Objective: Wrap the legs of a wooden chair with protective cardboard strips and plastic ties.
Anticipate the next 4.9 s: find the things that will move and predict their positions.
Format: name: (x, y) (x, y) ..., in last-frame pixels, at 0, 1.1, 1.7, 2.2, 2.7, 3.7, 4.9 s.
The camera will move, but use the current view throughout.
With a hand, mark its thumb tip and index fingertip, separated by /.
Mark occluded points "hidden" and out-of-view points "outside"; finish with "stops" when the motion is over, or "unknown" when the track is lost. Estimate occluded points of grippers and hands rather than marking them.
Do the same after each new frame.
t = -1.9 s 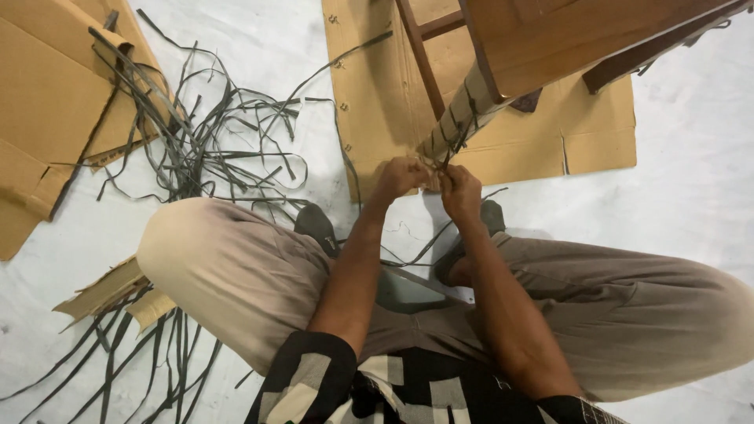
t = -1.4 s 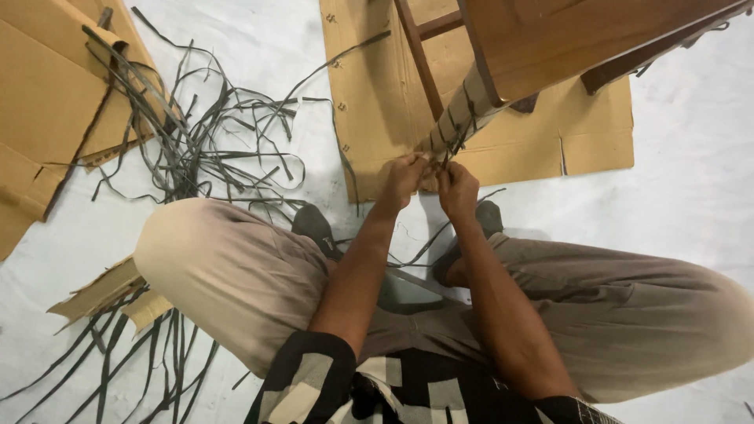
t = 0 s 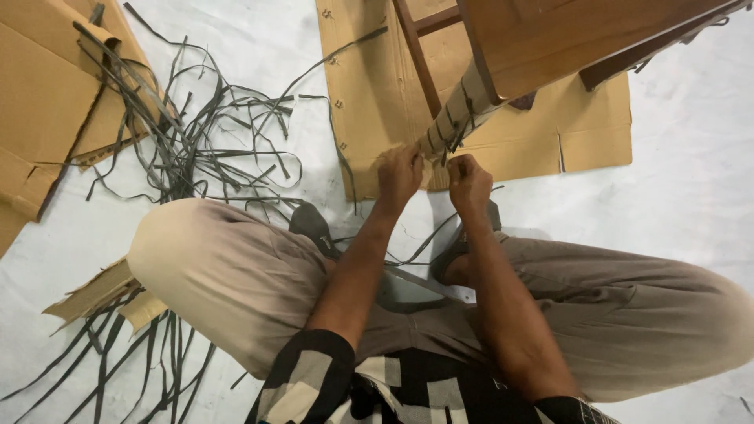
left hand: (420, 156)/(417, 154) (420, 152)/(417, 152) (426, 147)/(425, 157) (431, 155)/(428, 161) (432, 159)/(432, 157) (431, 163)/(430, 157) (436, 144)/(434, 145)
right hand: (451, 164)/(454, 166) (440, 168)/(440, 157) (432, 162)/(440, 166) (434, 166)/(437, 167) (438, 159)/(444, 161) (430, 165)/(433, 161) (437, 170)/(437, 176)

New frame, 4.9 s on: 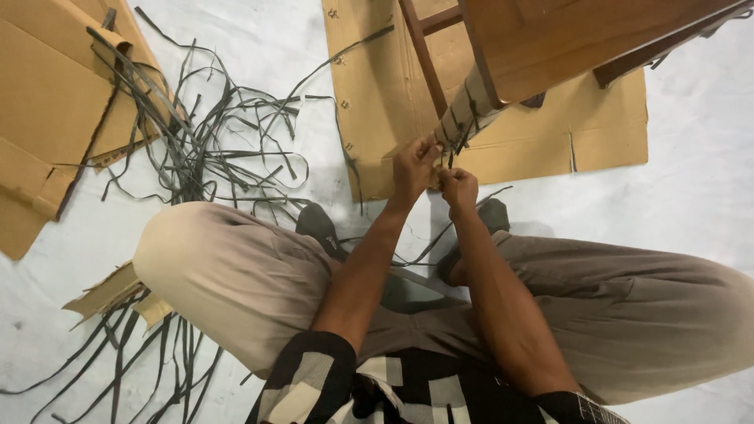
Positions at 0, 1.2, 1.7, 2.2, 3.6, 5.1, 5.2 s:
black plastic tie: (344, 145) (340, 145) (351, 141) (415, 178) (493, 153) (445, 182) (444, 182)
left hand: (437, 148)/(435, 149) (373, 160)/(370, 163) (366, 179)/(366, 182) (433, 231)/(433, 227) (433, 154)/(433, 137) (425, 184)/(424, 186) (425, 183)/(421, 185)
right hand: (441, 173)/(441, 179) (419, 207)/(422, 211) (415, 204)/(419, 210) (434, 176)/(431, 179) (510, 154)/(511, 161) (460, 192)/(461, 191) (457, 194)/(457, 191)

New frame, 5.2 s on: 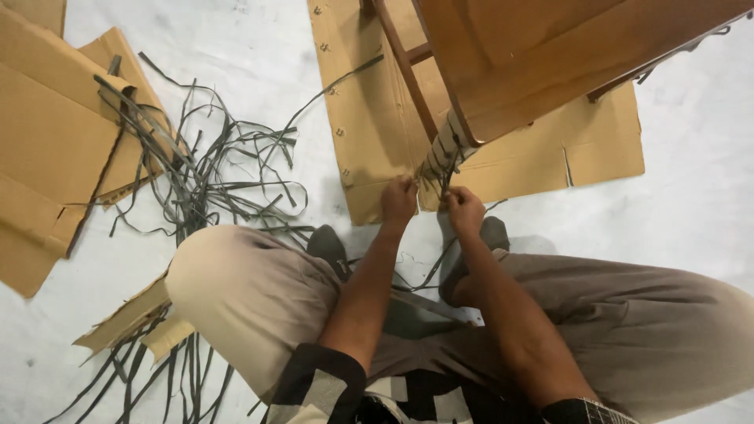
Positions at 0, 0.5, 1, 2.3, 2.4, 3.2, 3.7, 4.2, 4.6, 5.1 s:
black plastic tie: (434, 183) (429, 185) (426, 198) (425, 190) (425, 189) (422, 182) stops
left hand: (415, 184)/(412, 187) (415, 190)/(415, 189) (421, 197)/(422, 195) (426, 198)/(424, 195) (428, 199)/(425, 194) (419, 183)/(413, 191) (413, 179)/(418, 182) (426, 181)/(425, 183) (425, 176)/(426, 180) (420, 190)/(422, 183)
right hand: (448, 194)/(448, 191) (441, 203)/(442, 201) (426, 210)/(425, 210) (425, 186)/(431, 195) (424, 184)/(431, 194) (428, 190)/(434, 190) (428, 188)/(432, 186) (434, 184)/(435, 188) (426, 185)/(436, 190) (427, 193)/(429, 190)

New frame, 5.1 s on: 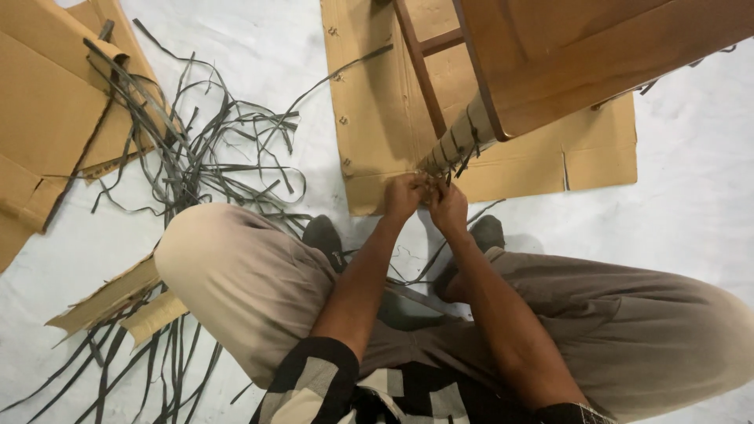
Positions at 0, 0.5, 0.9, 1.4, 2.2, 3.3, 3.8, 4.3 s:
left hand: (424, 188)/(426, 180) (417, 166)/(412, 171) (411, 161)/(411, 163) (414, 172)/(413, 173) (415, 175)/(414, 173) (424, 169)/(422, 178) (426, 171)/(423, 173) (428, 174)/(429, 173)
right hand: (433, 191)/(434, 188) (444, 185)/(451, 187) (447, 185)/(453, 188) (443, 186)/(446, 185) (442, 187)/(443, 183) (433, 180)/(439, 184) stops

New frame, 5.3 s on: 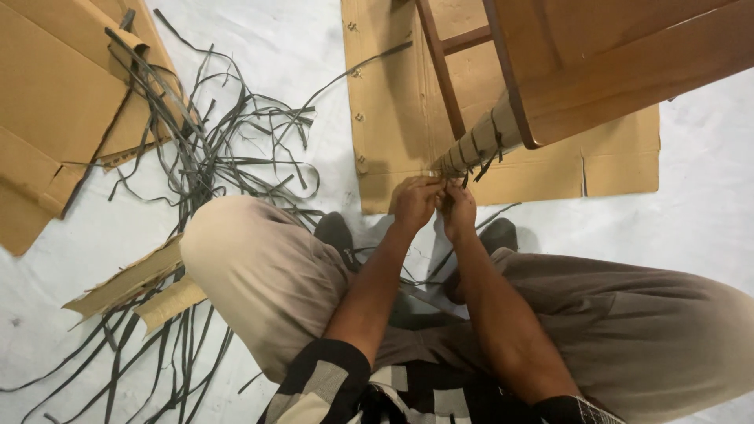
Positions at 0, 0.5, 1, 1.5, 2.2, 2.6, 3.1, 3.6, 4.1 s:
black plastic tie: (447, 179) (445, 180) (447, 179) (443, 178) (445, 181) (441, 184) (442, 181) (546, 165) (546, 165)
left hand: (436, 190)/(444, 190) (436, 188)/(437, 185) (437, 182)/(439, 180) (434, 172)/(428, 170) (440, 177)/(431, 179) (432, 183)/(422, 174) (429, 183)/(433, 182) (429, 168)/(429, 174) (443, 14)/outside
right hand: (448, 183)/(450, 183) (445, 180)/(449, 187) (445, 182)/(447, 187) (449, 191)/(450, 197) (441, 197)/(440, 203) (438, 198)/(439, 201) (440, 202)/(443, 204) (504, 165)/(504, 165) (610, 114)/(664, 89)

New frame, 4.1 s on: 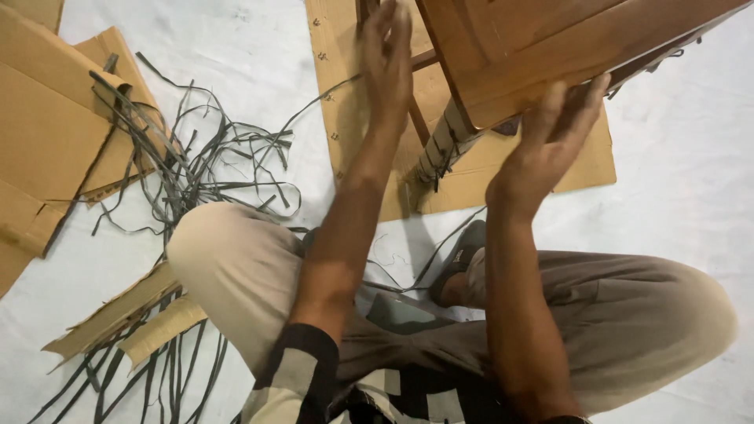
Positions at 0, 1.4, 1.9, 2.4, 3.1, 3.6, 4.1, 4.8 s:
wooden chair: (528, 53) (579, 27) (525, 17) (505, 38) (400, 42) stops
long cardboard strip: (113, 314) (113, 314) (113, 314) (113, 314) (113, 314) (113, 314) (113, 314) (134, 324)
right hand: (552, 96)/(599, 74) (659, 53)/outside (681, 36)/outside (698, 35)/outside (526, 158)/(519, 165) (380, 206)/(380, 207) (339, 239)/(346, 234) (334, 243)/(340, 235)

